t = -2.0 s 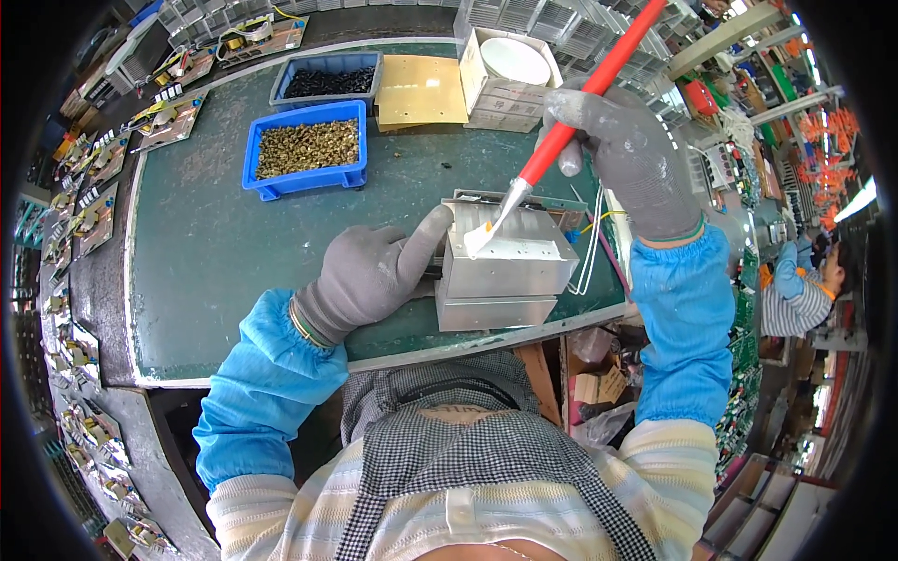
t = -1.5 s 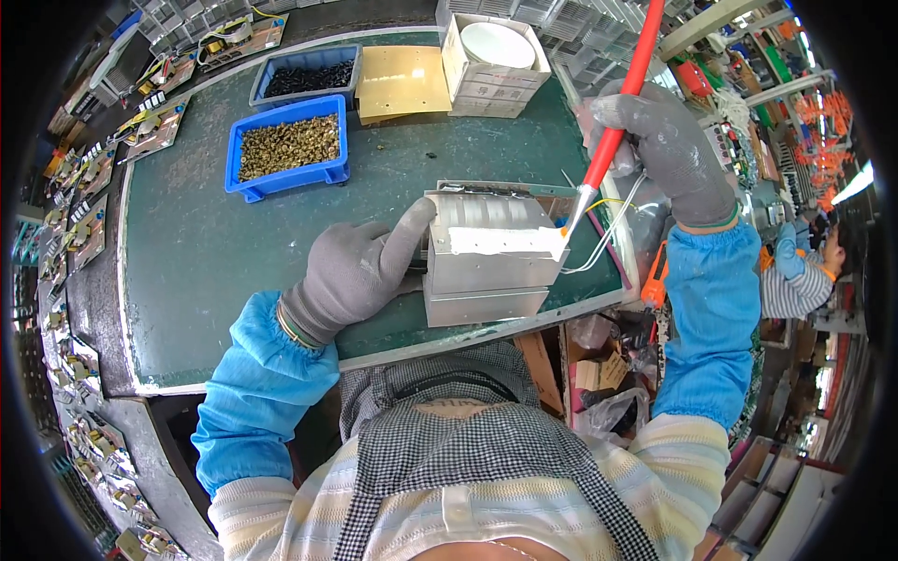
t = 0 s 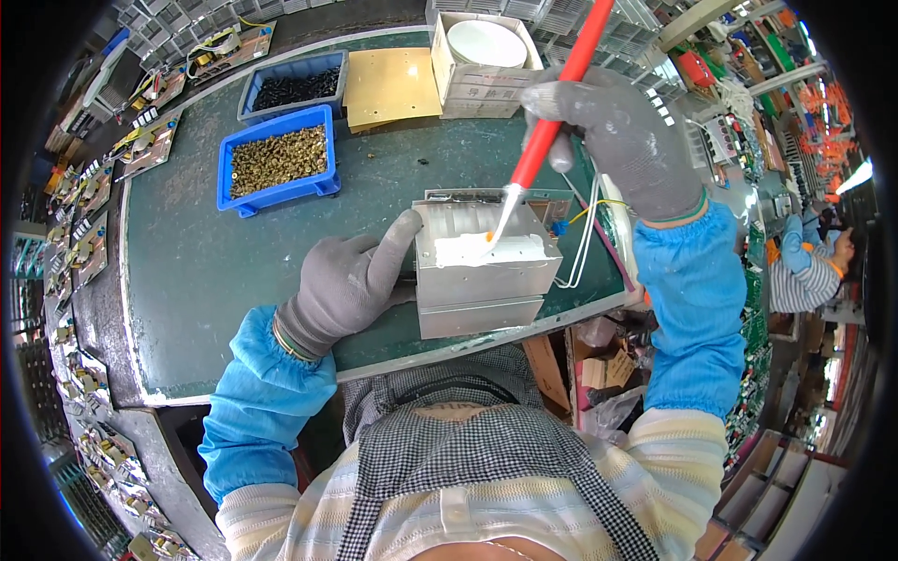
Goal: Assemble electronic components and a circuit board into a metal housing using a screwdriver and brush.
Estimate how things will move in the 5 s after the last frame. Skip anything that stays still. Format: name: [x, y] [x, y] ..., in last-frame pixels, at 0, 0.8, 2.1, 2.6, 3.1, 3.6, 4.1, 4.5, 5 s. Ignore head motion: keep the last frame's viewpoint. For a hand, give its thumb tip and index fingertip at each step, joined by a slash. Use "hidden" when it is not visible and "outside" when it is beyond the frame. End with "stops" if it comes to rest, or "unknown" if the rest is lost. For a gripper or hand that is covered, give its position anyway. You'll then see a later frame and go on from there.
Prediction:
red-handled brush: [551, 123] [607, 130] [630, 7] [569, 14] stops
circuit board with aluminium heat sinks: [484, 266] [485, 264] [453, 234] [447, 240] stops
pink insulating pad: hidden hidden hidden hidden hidden [661, 142] [604, 286] [498, 292] [272, 187]
pink insulating pad: hidden hidden hidden hidden hidden hidden hidden [625, 231] [589, 147]
left hand: [413, 292]/[412, 206] [412, 286]/[412, 199] [401, 300]/[383, 187] [400, 299]/[381, 180] [398, 297]/[381, 176] [379, 299]/[342, 174] [593, 351]/[625, 213] [534, 331]/[552, 267] [270, 157]/[309, 125]
right hand: [540, 96]/[523, 114] [605, 104]/[586, 118] [624, 24]/outside [673, 126]/[669, 123] [618, 161]/[613, 145] [683, 159]/[676, 150] [640, 313]/[627, 285] [667, 257]/[650, 235] [611, 153]/[615, 145]

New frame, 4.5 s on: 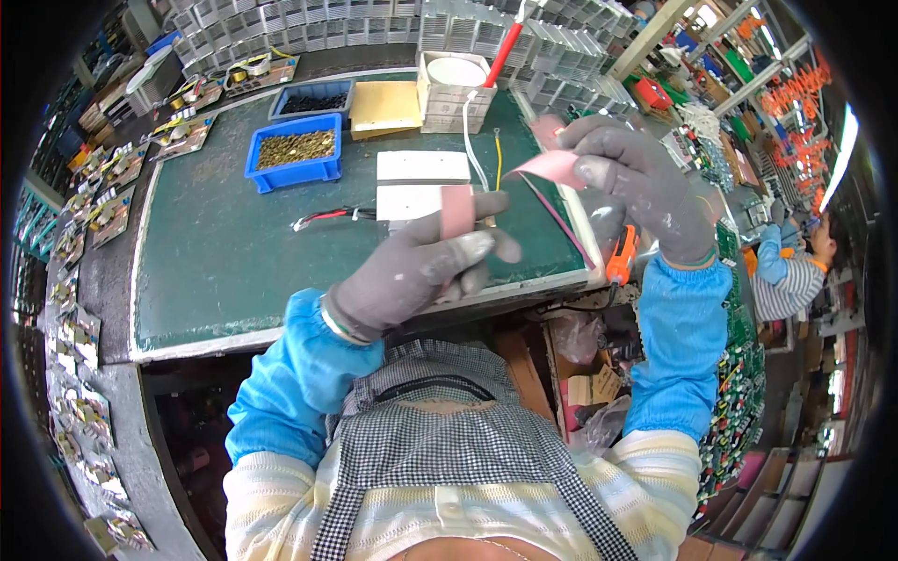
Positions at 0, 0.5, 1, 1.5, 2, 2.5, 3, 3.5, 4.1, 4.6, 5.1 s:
pink insulating pad: [456, 217] [298, 151] [303, 156] [308, 158] [346, 166] [362, 219] [389, 243] [427, 257] [429, 227] stops
pink insulating pad: hidden hidden hidden hidden hidden hidden hidden [382, 270] [380, 248] [367, 241] [365, 235]
pink insulating pad: [550, 167] [549, 159] [568, 163] [577, 157] hidden hidden hidden hidden hidden hidden hidden
left hand: [483, 235]/[501, 209] [303, 126]/[329, 118] [312, 137]/[330, 128] [319, 142]/[336, 131] [356, 150]/[386, 147] [384, 215]/[406, 228] [413, 259]/[431, 262] [400, 265]/[397, 250] [410, 236]/[378, 235] [403, 236]/[372, 236] [400, 231]/[375, 235]
right hand: [586, 177]/[574, 172] [567, 161]/[571, 155] [574, 153]/[589, 148] [581, 136]/[595, 137] [506, 134]/[505, 98] [370, 245]/[368, 167] [407, 251]/[416, 230] [452, 254]/[465, 250] [451, 230]/[479, 238] [450, 229]/[494, 212] [453, 229]/[493, 211]

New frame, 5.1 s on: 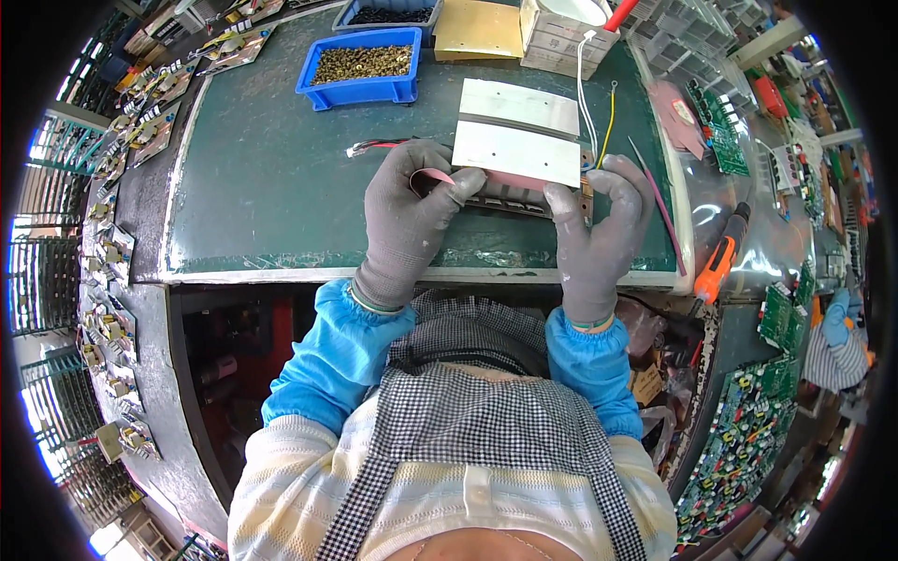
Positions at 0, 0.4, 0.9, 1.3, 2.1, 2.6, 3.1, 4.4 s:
pink insulating pad: [432, 175] [428, 171] [430, 175] [422, 180] [518, 67] [520, 100] hidden hidden
left hand: [477, 178]/[446, 177] [475, 179]/[448, 173] [475, 184]/[438, 166] [457, 189]/[421, 173] [484, 62]/[492, 63] [481, 89]/[499, 94] [463, 70]/[488, 66] [498, 108]/[506, 89]
right hand: [542, 190]/[595, 180] [542, 191]/[595, 176] [524, 179]/[627, 136] [551, 237]/[622, 176] [559, 72]/[545, 59] [560, 110]/[541, 103] [578, 98]/[554, 71] [547, 132]/[559, 59]

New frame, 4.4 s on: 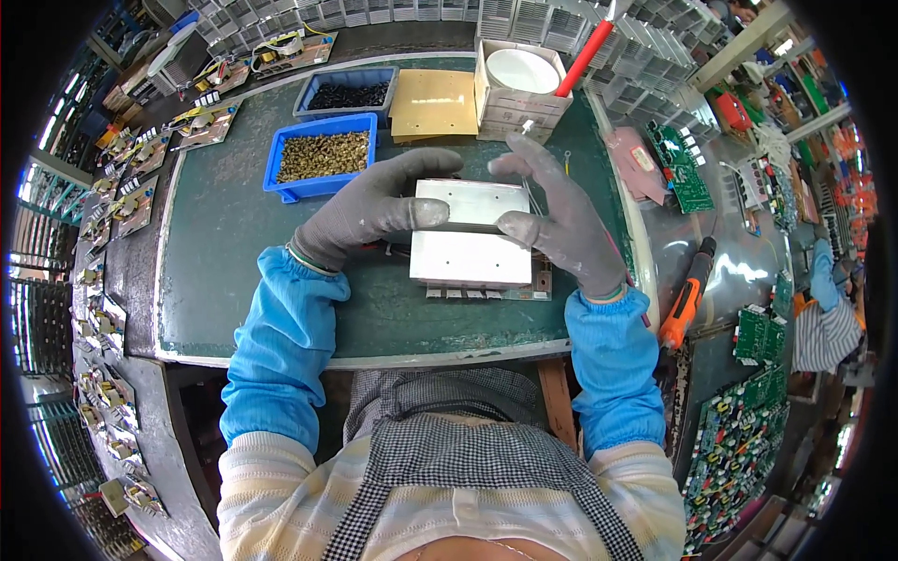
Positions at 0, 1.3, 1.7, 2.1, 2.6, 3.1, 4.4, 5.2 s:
yellow square sheet: [434, 102] [434, 102] [434, 102] [434, 102] [434, 102] [436, 86] [439, 184] [472, 229]
left hand: [449, 210]/[460, 174] [398, 187]/[406, 149] [378, 82]/[370, 56] [395, 115]/[398, 92] [392, 130]/[398, 65] [401, 83]/[398, 66] [412, 150]/[428, 119] [418, 316]/[408, 164]
right hand: [499, 224]/[509, 139] [527, 209]/[551, 142] [588, 184]/[610, 143] [610, 164]/[632, 144] [600, 165]/[603, 145] [614, 167]/[615, 146] [564, 190]/[574, 146] [519, 273]/[537, 164]

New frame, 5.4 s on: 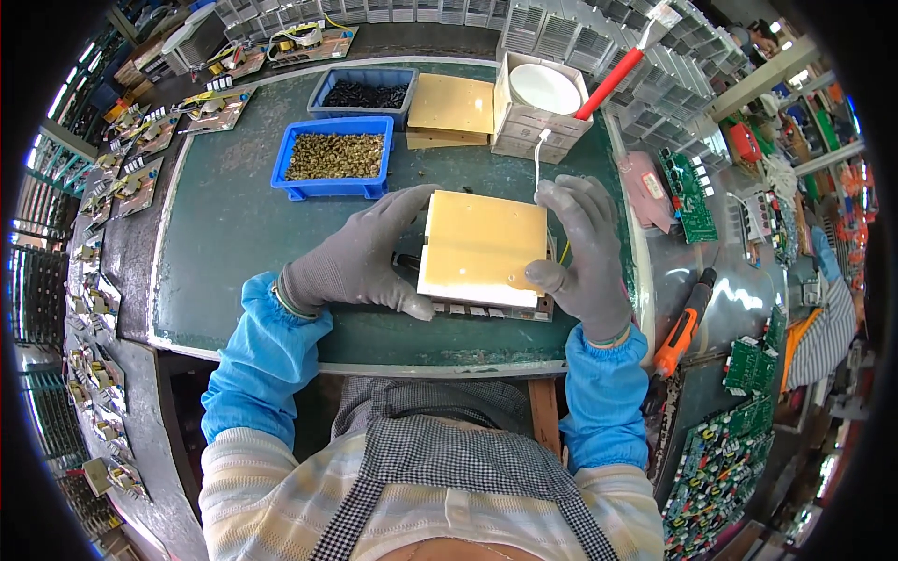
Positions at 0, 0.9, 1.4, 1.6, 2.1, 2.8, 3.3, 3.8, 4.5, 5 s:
yellow square sheet: [484, 247] [479, 252] [479, 247] [471, 240] [473, 261] [477, 250] stops
small black screw: hidden hidden hidden hidden hidden hidden hidden hidden [393, 165] [416, 173]
left hand: [428, 324]/[433, 188] [429, 324]/[433, 193] [432, 318]/[436, 193] [431, 310]/[435, 184] [428, 329]/[429, 202] [372, 112]/[360, 102] [372, 85]/[371, 82] [342, 85]/[352, 87] [371, 151]/[392, 172] [401, 166]/[418, 188]
right hand: [520, 284]/[547, 189] [506, 288]/[535, 208] [506, 301]/[528, 221] [472, 327]/[480, 244] [496, 343]/[490, 253] [542, 266]/[547, 218] [538, 256]/[546, 216] [533, 245]/[543, 221] [432, 180]/[395, 98] [424, 176]/[394, 111]

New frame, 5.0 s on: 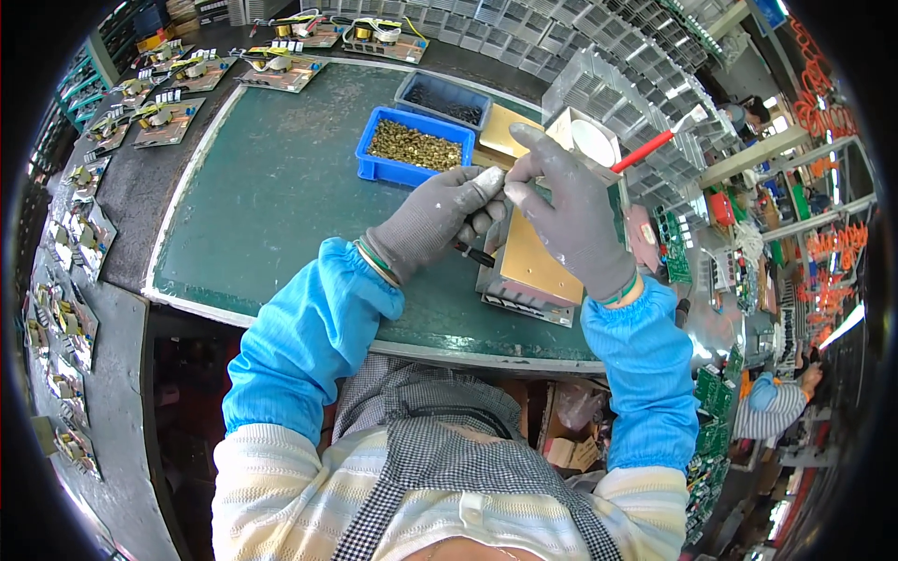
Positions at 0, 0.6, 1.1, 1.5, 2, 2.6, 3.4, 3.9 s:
small black screw: [504, 184] [534, 224] stops
small black screw: hidden hidden hidden hidden [493, 190] [579, 222] [563, 234] hidden
left hand: [489, 175]/[493, 197] [465, 178]/[477, 175] [479, 177]/[486, 186] [481, 178]/[493, 180] [482, 171]/[497, 198] [462, 163]/[486, 174] [461, 186]/[482, 175] [454, 146]/[487, 159]
right hand: [518, 187]/[516, 131] [544, 219]/[539, 184] [539, 217]/[536, 187] [537, 213]/[532, 198] [511, 202]/[501, 162] [586, 216]/[585, 190] [571, 231]/[568, 203] [575, 231]/[573, 202]

